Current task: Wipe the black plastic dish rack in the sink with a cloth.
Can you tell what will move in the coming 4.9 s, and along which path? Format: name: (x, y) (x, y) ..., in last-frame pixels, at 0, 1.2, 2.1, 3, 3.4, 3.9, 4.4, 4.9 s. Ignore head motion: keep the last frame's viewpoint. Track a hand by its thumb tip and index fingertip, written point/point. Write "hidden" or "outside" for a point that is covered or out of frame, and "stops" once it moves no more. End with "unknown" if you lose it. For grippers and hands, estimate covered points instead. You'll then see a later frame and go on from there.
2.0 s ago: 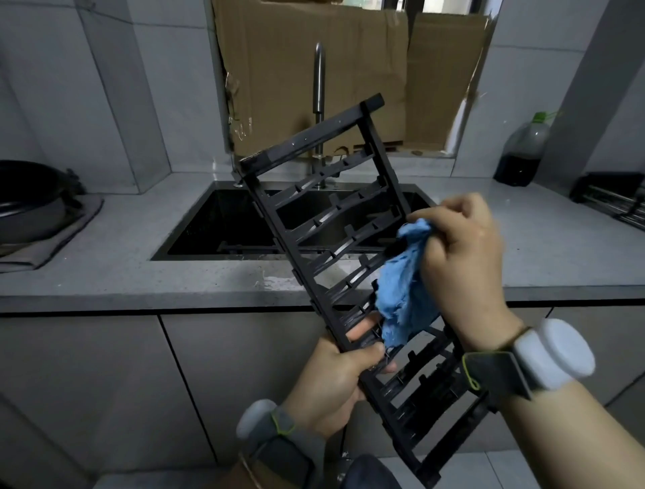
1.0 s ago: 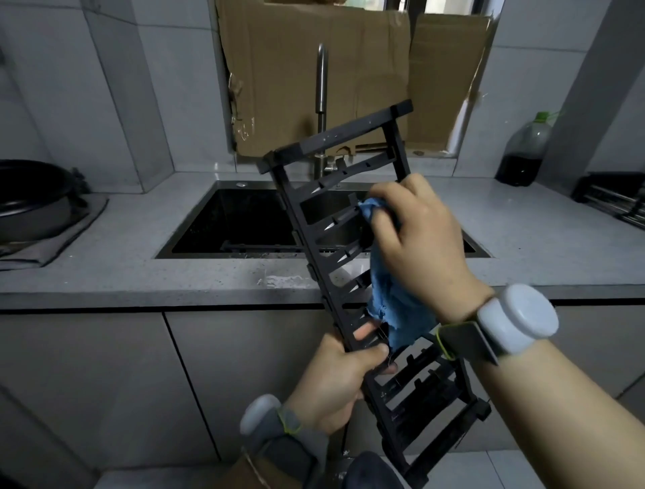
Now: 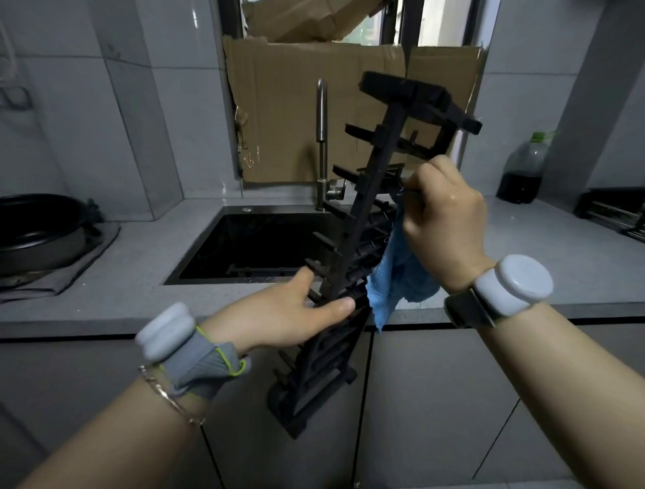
black slotted plate rack: (358, 252) (372, 307) (367, 314) (371, 327) (388, 331) (379, 335) (386, 325) (372, 315)
blue cloth: (398, 274) (382, 327) (386, 330) (373, 343) (372, 345) (390, 328) (412, 324) (398, 289)
left hand: (358, 298)/(334, 269) (325, 179)/(355, 217) (339, 208)/(357, 237) (344, 223)/(346, 252) (349, 228)/(357, 257) (345, 241)/(343, 268) (348, 243)/(344, 263) (371, 249)/(382, 263)
right hand: (415, 191)/(414, 194) (366, 234)/(359, 226) (387, 245)/(379, 239) (364, 256)/(360, 254) (366, 230)/(354, 226) (412, 238)/(398, 229) (424, 232)/(412, 227) (420, 207)/(407, 189)

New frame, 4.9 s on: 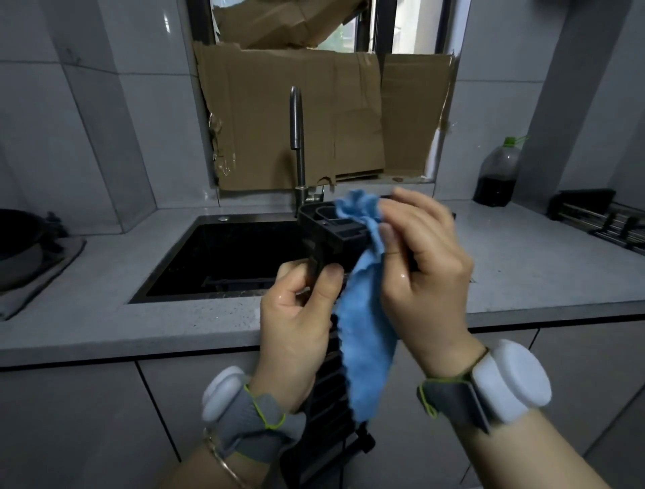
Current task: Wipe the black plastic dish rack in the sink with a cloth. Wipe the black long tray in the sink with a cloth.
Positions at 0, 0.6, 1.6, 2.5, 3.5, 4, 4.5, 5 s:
black slotted plate rack: (338, 338) (387, 342) (412, 279) (451, 169) (472, 73) (590, 88) outside outside
blue cloth: (365, 308) (427, 271) (481, 381) (500, 241) (516, 189) (613, 205) outside outside
left hand: (335, 266)/(348, 280) (357, 255)/(359, 283) (356, 214)/(347, 217) (438, 206)/(432, 183) (446, 117)/(450, 95) (557, 138)/(564, 121) outside outside
right hand: (385, 220)/(372, 201) (463, 185)/(441, 184) (456, 266)/(466, 306) (477, 194)/(482, 193) (544, 154)/(514, 162) (612, 192)/(625, 183) outside outside

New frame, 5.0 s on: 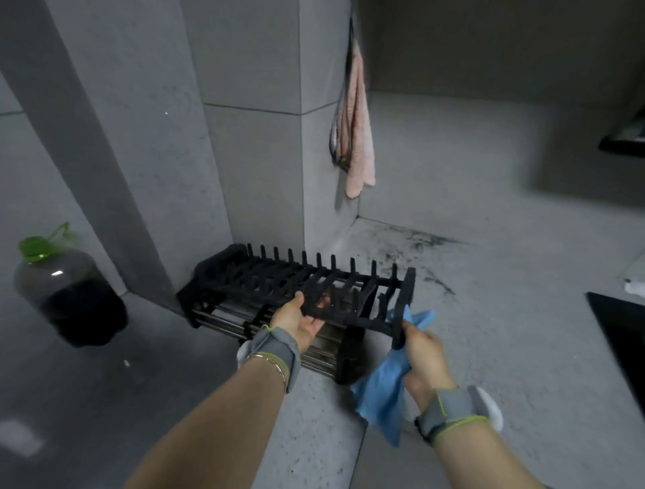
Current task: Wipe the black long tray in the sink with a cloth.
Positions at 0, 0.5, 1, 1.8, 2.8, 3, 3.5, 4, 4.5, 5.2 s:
blue cloth: (388, 383) (406, 383) outside hidden hidden hidden hidden hidden hidden hidden
left hand: (303, 294)/(310, 293) (311, 317)/(311, 319) outside unknown
right hand: (403, 318)/(392, 322) (422, 350)/(416, 351) (185, 468)/(170, 481) unknown

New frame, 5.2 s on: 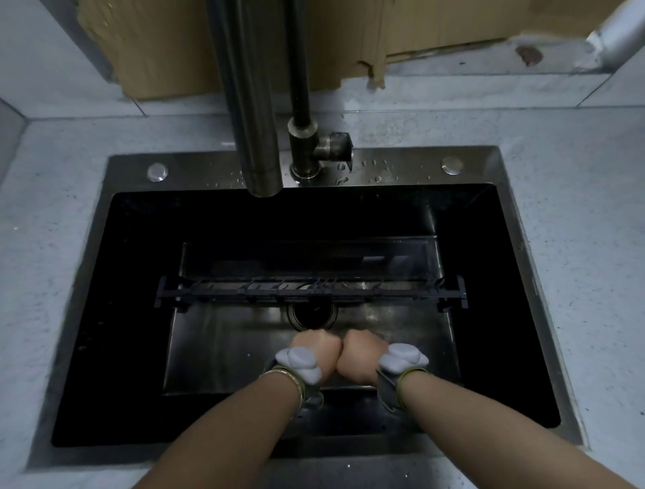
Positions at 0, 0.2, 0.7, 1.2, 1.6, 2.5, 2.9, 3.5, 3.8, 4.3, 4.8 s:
blue cloth: (338, 332) (339, 329) (337, 338) (328, 299) (332, 313) (356, 453) outside outside outside outside outside
long black dish rack with handles: (312, 292) (312, 292) (312, 292) (313, 289) (311, 304) (313, 388) (297, 446) outside outside outside (295, 473)
left hand: (324, 337)/(323, 351) (328, 328)/(327, 324) (317, 327)/(316, 333) (310, 307)/(308, 267) (297, 305)/(299, 294) (290, 463)/(294, 446) outside outside outside/(376, 477) outside/(478, 471) outside/(503, 448)
right hand: (340, 350)/(345, 356) (335, 334)/(337, 334) (338, 337)/(342, 342) (346, 300)/(342, 277) (346, 304)/(342, 297) (385, 439)/(375, 419) outside outside outside outside/(639, 471) outside

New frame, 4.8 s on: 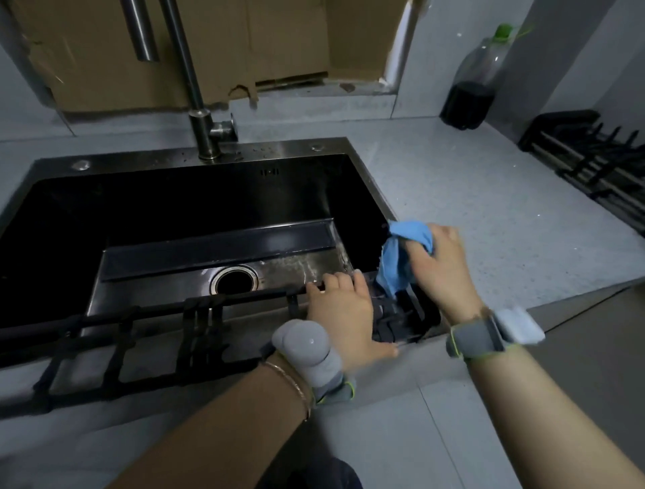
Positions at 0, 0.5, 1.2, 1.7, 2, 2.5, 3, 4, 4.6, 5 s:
blue cloth: (401, 254) (411, 296) (437, 310) (418, 321) (413, 270) (405, 263) (433, 355) (413, 324) (402, 323) (388, 322)
long black dish rack with handles: (202, 338) (197, 333) (199, 330) (202, 330) (202, 330) (202, 329) (204, 329) (188, 338) (197, 334) (195, 333)
left hand: (398, 341)/(356, 258) (396, 343)/(354, 296) (398, 344)/(350, 299) (395, 341)/(353, 296) (397, 339)/(353, 287) (397, 338)/(351, 290) (397, 340)/(351, 288) (352, 347)/(315, 258) (354, 341)/(312, 259) (355, 341)/(312, 260)
right hand: (410, 239)/(410, 254) (435, 307)/(419, 299) (432, 329)/(436, 282) (415, 318)/(422, 288) (401, 264)/(404, 248) (401, 260)/(409, 256) (421, 360)/(423, 369) (412, 332)/(416, 342) (393, 342)/(391, 335) (379, 345)/(378, 337)

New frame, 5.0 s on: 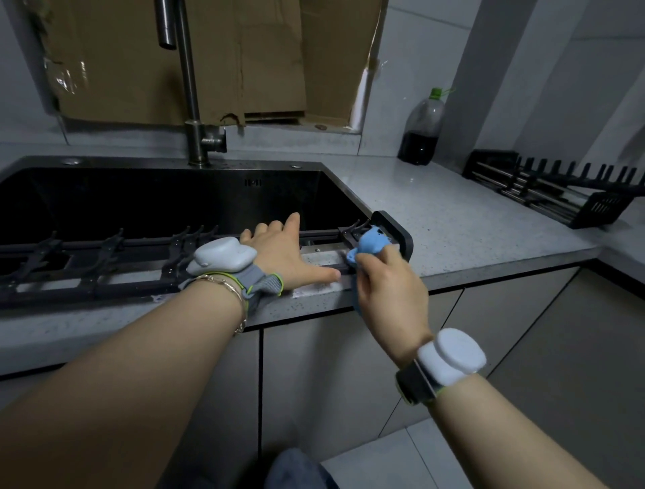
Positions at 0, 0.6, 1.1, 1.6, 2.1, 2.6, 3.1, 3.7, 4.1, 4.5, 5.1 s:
blue cloth: (369, 247) (358, 259) (336, 279) (361, 236) (377, 285) (380, 259) (377, 256) (384, 251) (383, 254) (384, 250) (380, 258)
left hand: (339, 272)/(297, 209) (340, 273)/(298, 210) (329, 282)/(298, 209) stops
right hand: (362, 267)/(360, 269) (355, 263)/(348, 265) (344, 275)/(337, 266) (379, 229)/(369, 224) (369, 242)/(365, 242) (392, 213)/(382, 217) (339, 231)/(340, 224) (362, 228)/(352, 216) (362, 221)/(363, 221) (349, 219)/(354, 220) (321, 229)/(332, 234)

